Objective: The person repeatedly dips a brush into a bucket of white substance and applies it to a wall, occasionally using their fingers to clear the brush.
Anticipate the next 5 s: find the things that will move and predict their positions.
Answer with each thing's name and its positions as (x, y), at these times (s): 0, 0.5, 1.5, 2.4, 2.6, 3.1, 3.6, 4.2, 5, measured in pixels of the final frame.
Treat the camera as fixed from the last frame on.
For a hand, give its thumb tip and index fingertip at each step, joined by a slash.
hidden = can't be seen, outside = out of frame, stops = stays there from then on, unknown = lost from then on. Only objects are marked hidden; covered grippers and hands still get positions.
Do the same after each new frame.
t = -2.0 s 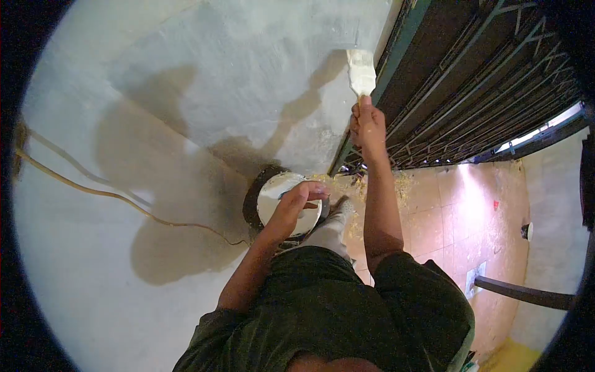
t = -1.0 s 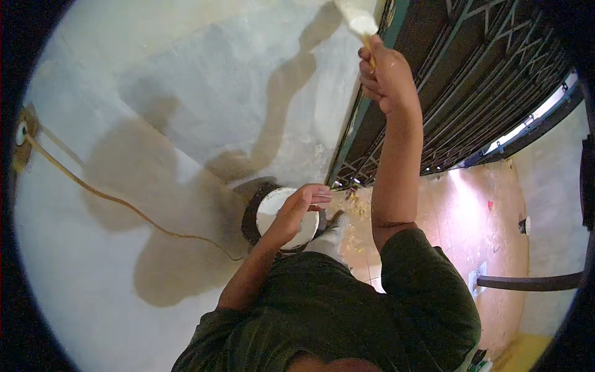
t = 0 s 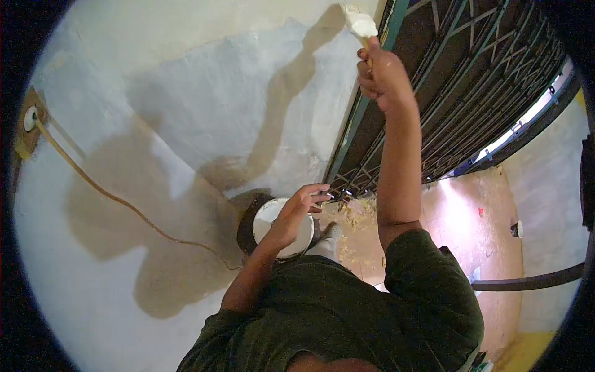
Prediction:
paint-covered flat paintbrush: (363, 30) (316, 165) (310, 133) (330, 129) (320, 155) (325, 134) (333, 84) (348, 87) (336, 132)
left hand: (306, 196)/(325, 188) (297, 198)/(312, 195) (296, 197)/(311, 196) (304, 202)/(318, 203) (306, 198)/(320, 202) (299, 196)/(316, 198) (298, 204)/(315, 202) (309, 208)/(324, 199) (303, 214)/(319, 205)
right hand: (371, 42)/(359, 64) (311, 176)/(312, 181) (311, 142)/(309, 149) (333, 138)/(328, 155) (316, 164)/(317, 173) (326, 134)/(328, 147) (336, 97)/(329, 116) (353, 91)/(351, 100) (335, 135)/(336, 140)

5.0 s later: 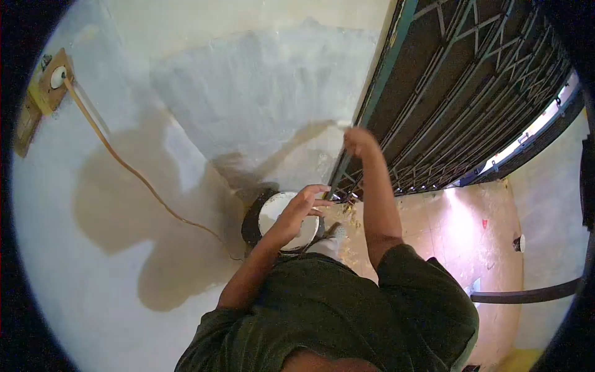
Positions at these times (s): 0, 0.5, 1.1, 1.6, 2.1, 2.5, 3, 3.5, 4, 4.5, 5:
paint-covered flat paintbrush: (345, 127) (328, 96) (332, 69) (326, 110) (321, 167) (321, 92) (307, 99) (311, 114) (312, 103) (306, 197) (291, 223)
left hand: (310, 194)/(325, 190) (310, 193)/(326, 189) (303, 192)/(319, 187) (301, 190)/(316, 189) (294, 189)/(307, 190) (291, 187)/(307, 185) (299, 186)/(314, 185) (294, 185)/(310, 181) (295, 190)/(310, 191) (263, 186)/(278, 189) (240, 199)/(255, 202)
right hand: (344, 130)/(345, 135) (327, 106)/(324, 115) (338, 65)/(337, 73) (326, 120)/(324, 126) (317, 176)/(320, 182) (327, 90)/(326, 92) (305, 110)/(301, 119) (307, 113)/(310, 114) (313, 113)/(313, 123) (305, 203)/(311, 209) (295, 229)/(296, 221)

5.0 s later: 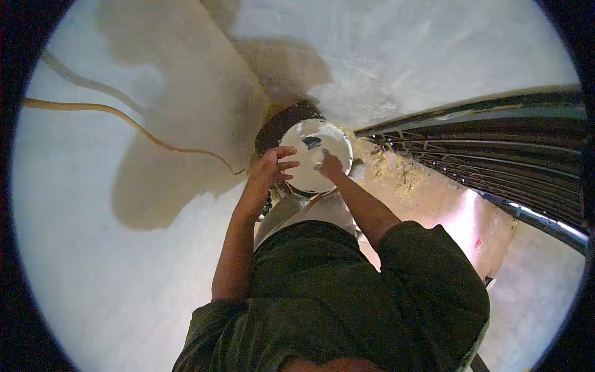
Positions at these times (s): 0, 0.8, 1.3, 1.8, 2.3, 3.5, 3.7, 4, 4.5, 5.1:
paint-covered flat paintbrush: (319, 158) (313, 156) (305, 148) (303, 148) (315, 165) (379, 139) (386, 115) (432, 59) (393, 87) (393, 75)
left hand: (273, 152)/(291, 152) (251, 169)/(270, 169) (260, 178)/(277, 177) (264, 180)/(279, 176) (305, 198)/(300, 199) (381, 153)/(385, 155) (387, 137)/(390, 144) (428, 87)/(424, 101) (390, 98)/(389, 114) (384, 86)/(382, 100)
right hand: (321, 167)/(325, 158) (312, 166)/(318, 162) (307, 161)/(307, 158) (302, 164)/(303, 163) (328, 178)/(322, 172) (397, 180)/(401, 161) (410, 166)/(412, 154) (419, 167)/(417, 158) (396, 175)/(395, 166) (412, 160)/(408, 153)

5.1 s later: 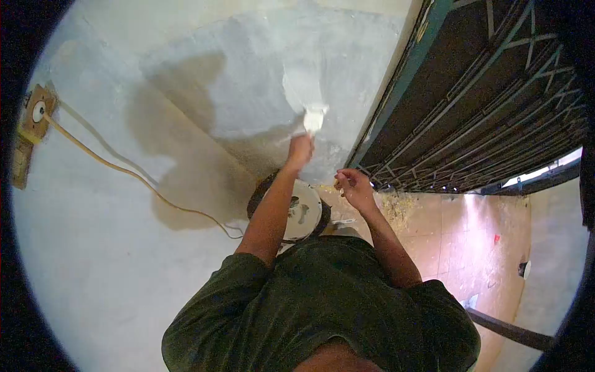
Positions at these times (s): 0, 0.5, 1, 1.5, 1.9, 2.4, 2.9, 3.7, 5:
paint-covered flat paintbrush: (312, 122) (314, 96) (313, 118) (331, 105) (300, 86) (305, 140) (274, 52) (275, 85) (267, 80)
left hand: (309, 132)/(311, 143) (310, 104)/(317, 116) (317, 134)/(319, 141) (326, 113)/(328, 123) (305, 104)/(314, 111) (303, 146)/(303, 153) (271, 77)/(280, 90) (264, 98)/(268, 106) (274, 108)/(280, 112)
right hand: (340, 176)/(339, 173) (350, 168)/(348, 167) (358, 173)/(355, 174) (358, 182)/(357, 182) (353, 182)/(351, 181) (352, 177)/(352, 179) (330, 173)/(330, 173) (320, 186)/(321, 186) (326, 192)/(327, 192)

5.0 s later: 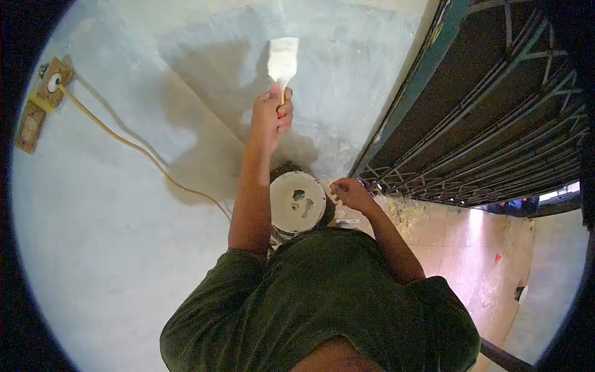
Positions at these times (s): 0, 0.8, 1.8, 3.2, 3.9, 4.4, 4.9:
paint-covered flat paintbrush: (283, 67) (322, 155) (327, 150) (295, 134) (243, 43) (286, 106) (297, 132)
left hand: (288, 96)/(293, 100) (320, 152)/(321, 157) (328, 153)/(327, 165) (295, 142)/(295, 148) (240, 65)/(249, 79) (285, 113)/(289, 125) (295, 133)/(295, 139)
right hand: (332, 187)/(334, 188) (360, 184)/(361, 187) (351, 189)/(353, 192) (311, 196)/(315, 197) (299, 155)/(298, 156) (315, 177)/(312, 179) (320, 179)/(319, 182)

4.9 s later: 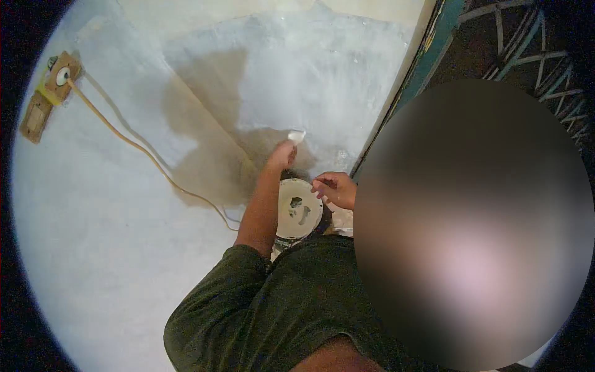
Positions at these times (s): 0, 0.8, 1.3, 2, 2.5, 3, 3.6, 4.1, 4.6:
paint-covered flat paintbrush: (295, 139) (297, 132) (291, 110) (280, 111) (280, 121) (248, 48) (285, 154) (249, 54) (278, 94)
left hand: (293, 139)/(292, 145) (293, 140)/(296, 150) (284, 114)/(288, 126) (279, 122)/(282, 131) (276, 125)/(275, 130) (247, 69)/(252, 77) (286, 149)/(286, 154) (247, 61)/(250, 71) (279, 116)/(278, 118)
right hand: (315, 184)/(314, 186) (322, 181)/(321, 183) (329, 176)/(328, 180) (322, 174)/(320, 178) (309, 181)/(309, 185) (300, 180)/(300, 185) (301, 178)/(302, 183) (295, 179)/(295, 183) (297, 170)/(296, 173)

